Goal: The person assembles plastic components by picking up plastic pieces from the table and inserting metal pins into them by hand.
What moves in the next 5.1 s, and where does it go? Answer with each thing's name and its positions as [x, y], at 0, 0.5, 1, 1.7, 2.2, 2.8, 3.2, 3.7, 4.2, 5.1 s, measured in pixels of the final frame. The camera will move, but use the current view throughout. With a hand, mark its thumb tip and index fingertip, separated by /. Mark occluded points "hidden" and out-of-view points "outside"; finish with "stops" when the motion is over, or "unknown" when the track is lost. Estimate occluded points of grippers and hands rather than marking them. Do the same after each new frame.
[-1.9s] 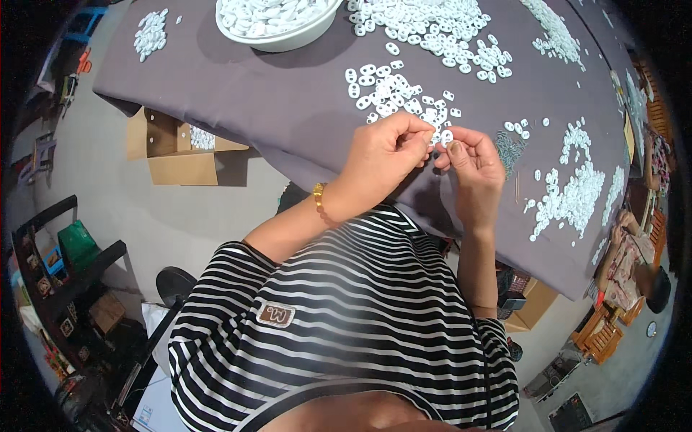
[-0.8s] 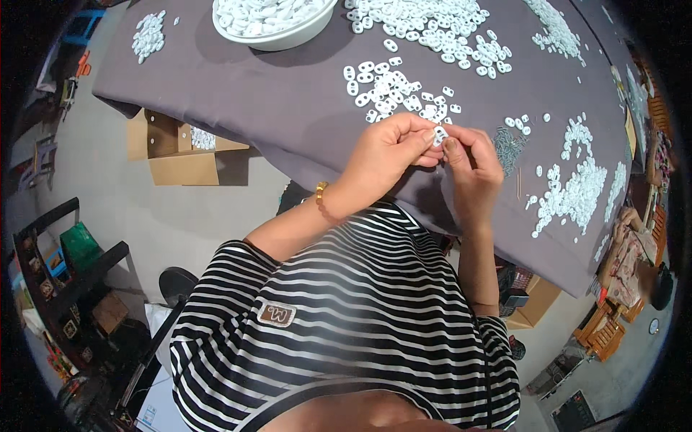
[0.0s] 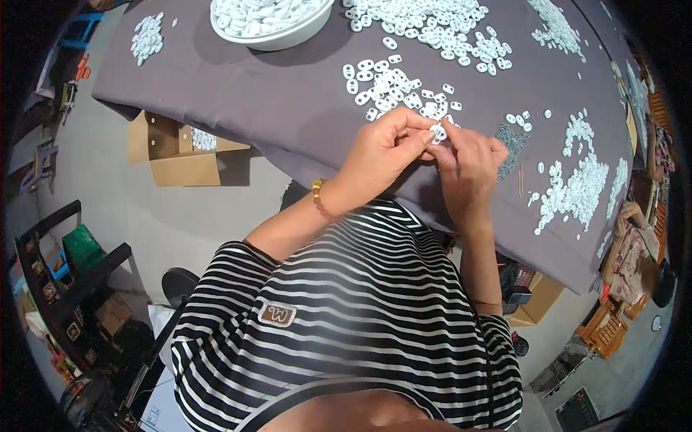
white oval plastic base: [436, 135] [435, 138] [435, 142] [338, 27] hidden hidden hidden hidden hidden hidden
white oval plastic cover: [438, 132] [436, 137] [436, 141] [338, 27] hidden hidden hidden hidden hidden hidden
white oval plastic base: hidden hidden hidden hidden hidden hidden hidden [411, 123] [431, 144] [427, 148]
small white plastic insert: hidden hidden hidden hidden hidden [426, 127] [426, 127] [429, 131] [435, 144] hidden
left hand: [427, 133]/[434, 130] [424, 136]/[434, 131] [427, 143]/[436, 135] [334, 38]/[328, 31] [340, 48]/[345, 35] [377, 109]/[385, 101] [373, 115]/[382, 107] [402, 130]/[407, 120] [423, 134]/[430, 134] [419, 140]/[424, 144]
right hand: [436, 146]/[442, 124] [431, 147]/[438, 127] [426, 154]/[436, 131] [455, 144]/[456, 128] [461, 151]/[459, 137] [466, 155]/[465, 142] [439, 141]/[437, 127] [438, 136]/[438, 130] [438, 154]/[439, 145] [485, 155]/[481, 150]

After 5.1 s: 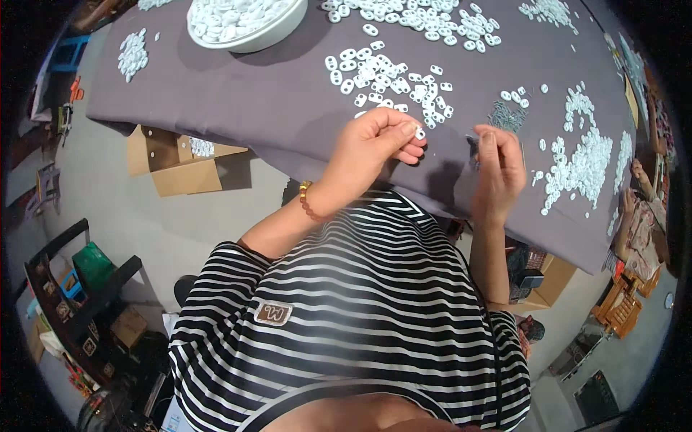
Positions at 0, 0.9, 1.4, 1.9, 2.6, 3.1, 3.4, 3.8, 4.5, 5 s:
left hand: [410, 125]/[416, 129] [410, 126]/[412, 133] [415, 132]/[417, 140] [414, 135]/[414, 141] [420, 139]/[419, 141] unknown
right hand: [482, 135]/[477, 130] [455, 143]/[458, 140] [440, 131]/[442, 132] [435, 134]/[439, 132] [433, 135]/[436, 135] [437, 137]/[441, 138] [434, 136]/[436, 138] [440, 133]/[438, 138] [427, 136]/[427, 139] [431, 131]/[428, 133]

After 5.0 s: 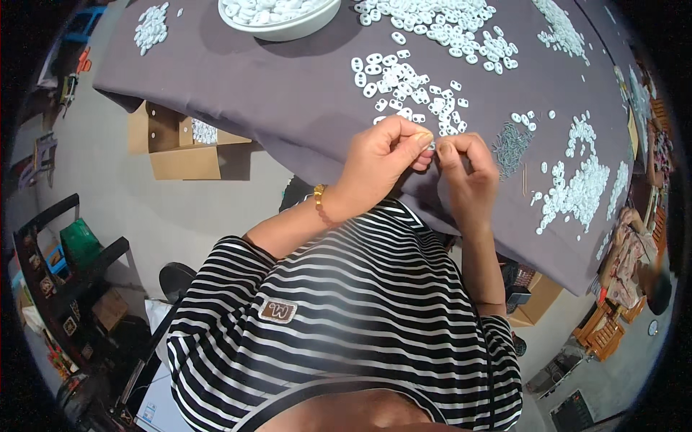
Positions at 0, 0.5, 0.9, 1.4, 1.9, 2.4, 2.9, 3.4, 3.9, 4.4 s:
white oval plastic base: [431, 145] [400, 147] [396, 133] [415, 134] [417, 133] [422, 128] [424, 129] [428, 133] [436, 134] [438, 135]
white oval plastic cover: [404, 113] [404, 113] [407, 113] [430, 124] [428, 127] [434, 123] [434, 123] [434, 129] [438, 131] [439, 134]
left hand: [422, 137]/[425, 140] [391, 142]/[396, 144] [381, 130]/[386, 131] [409, 126]/[410, 130] [412, 128]/[411, 131] [414, 123]/[417, 128] [415, 124]/[419, 128] [418, 125]/[420, 127] [424, 132]/[430, 128] [425, 131]/[432, 130]
right hand: [445, 144]/[442, 145] [423, 142]/[421, 139] [410, 123]/[411, 111] [441, 126]/[430, 118] [438, 131]/[432, 120] [442, 129]/[436, 117] [442, 132]/[437, 121] [440, 135]/[435, 127] [447, 137]/[441, 127] [435, 148]/[440, 126]

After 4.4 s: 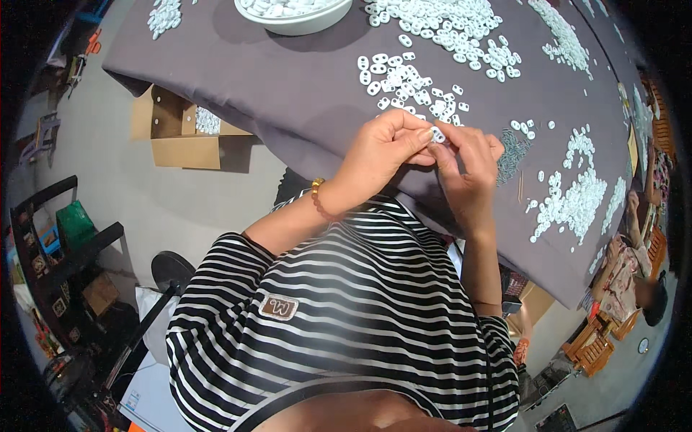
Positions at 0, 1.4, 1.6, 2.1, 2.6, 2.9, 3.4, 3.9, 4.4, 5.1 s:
white oval plastic base: [437, 135] [453, 146] [454, 157] [456, 159] [468, 164] [469, 162] [463, 156] stops
white oval plastic cover: [438, 134] [454, 146] [455, 156] [458, 159] [471, 165] [473, 162] [466, 157] stops
wooden toothpick: [520, 187] [520, 187] [520, 187] [520, 187] [520, 187] [519, 177] [522, 177] [510, 174] [492, 170] [482, 173]
left hand: [424, 131]/[431, 130] [425, 141]/[428, 137] [420, 146]/[428, 140] [425, 151]/[441, 139] [453, 167]/[467, 160] [460, 162]/[472, 153] [459, 149]/[464, 149] [459, 149]/[466, 150] [462, 163]/[479, 155] [463, 146]/[467, 147]
right hand: [433, 148]/[439, 127] [456, 155]/[457, 145] [458, 166]/[461, 157] [458, 170]/[463, 160] [520, 182]/[522, 181] [521, 179]/[525, 184] [522, 179]/[522, 186] [492, 182]/[495, 171] [489, 180]/[490, 174] [473, 180]/[481, 177]

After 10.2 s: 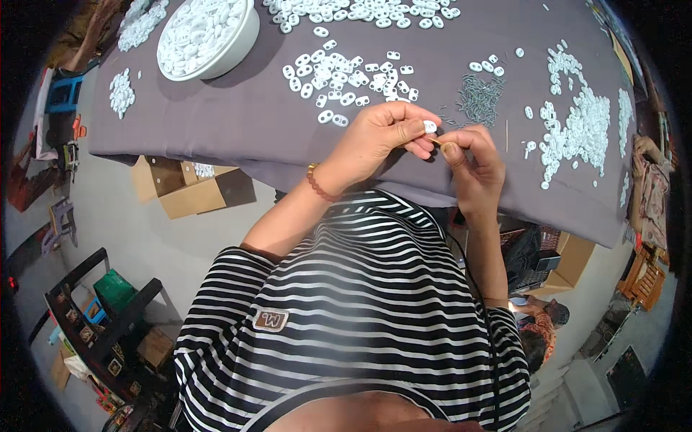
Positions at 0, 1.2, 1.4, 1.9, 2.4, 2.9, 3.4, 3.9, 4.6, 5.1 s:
white oval plastic base: [429, 126] [427, 120] [425, 120] [428, 121] [410, 113] [430, 156] [390, 136] [346, 118] hidden hidden
white oval plastic cover: [429, 126] [427, 120] [425, 120] [428, 121] [410, 113] [430, 156] [390, 136] [346, 118] hidden hidden
wooden toothpick: [437, 143] hidden hidden [448, 148] [433, 124] [430, 146] [511, 116] [503, 137] stops
left hand: [421, 120]/[434, 121] [420, 116]/[426, 114] [419, 120]/[425, 114] [425, 127]/[428, 116] [403, 117]/[408, 108] [423, 146]/[423, 131] [427, 178]/[435, 173] [337, 119]/[338, 110] [327, 108]/[321, 99] [321, 96]/[315, 93]
right hand: [441, 146]/[443, 140] [429, 135]/[435, 129] [430, 138]/[435, 134] [433, 135]/[437, 135] [441, 133]/[441, 130] [436, 158]/[435, 152] [513, 124]/[517, 122] [455, 129]/[457, 117] [389, 125]/[383, 113] [424, 126]/[420, 113]

